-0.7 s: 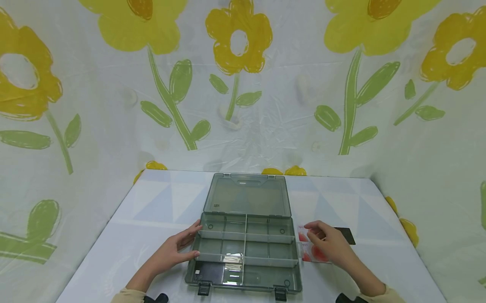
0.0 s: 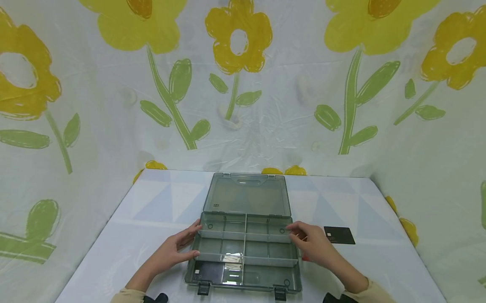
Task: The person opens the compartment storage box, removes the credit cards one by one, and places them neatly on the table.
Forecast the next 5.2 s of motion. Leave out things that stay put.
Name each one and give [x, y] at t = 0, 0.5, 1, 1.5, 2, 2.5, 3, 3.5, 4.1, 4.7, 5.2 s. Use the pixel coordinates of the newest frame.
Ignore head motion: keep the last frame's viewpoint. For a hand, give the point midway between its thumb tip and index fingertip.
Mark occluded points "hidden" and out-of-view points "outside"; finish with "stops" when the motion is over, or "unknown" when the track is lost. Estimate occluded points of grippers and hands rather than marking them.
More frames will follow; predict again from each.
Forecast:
right hand: [286, 234] [271, 239] [256, 244] [241, 251] [230, 258] [221, 269] [218, 265] [218, 265] [214, 257] [204, 260] [202, 264]

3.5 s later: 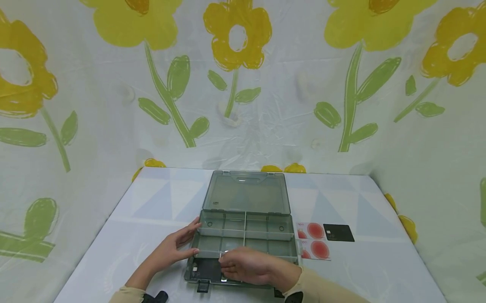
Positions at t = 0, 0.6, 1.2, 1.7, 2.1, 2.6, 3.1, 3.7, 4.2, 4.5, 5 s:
black credit card: [207, 269] [201, 266] [201, 266] [201, 267] [202, 267] [204, 266] [208, 265] [219, 262] [233, 257] [242, 255] [259, 251]
right hand: [218, 263] [213, 255] [203, 258] [201, 262] [201, 263] [204, 262] [210, 260] [223, 258] [238, 252] [248, 250] [264, 246]

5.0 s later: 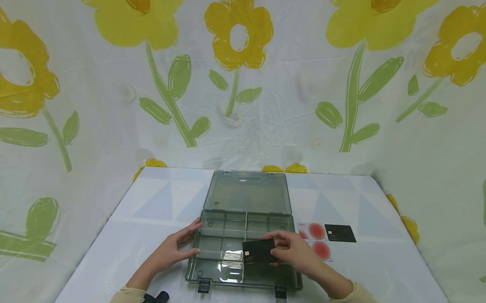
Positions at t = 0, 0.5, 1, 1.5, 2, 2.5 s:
black credit card: [260, 252] [277, 249] [301, 247] [324, 247] [343, 251] [348, 252]
right hand: [265, 246] [283, 243] [307, 241] [331, 241] [347, 244] [351, 245]

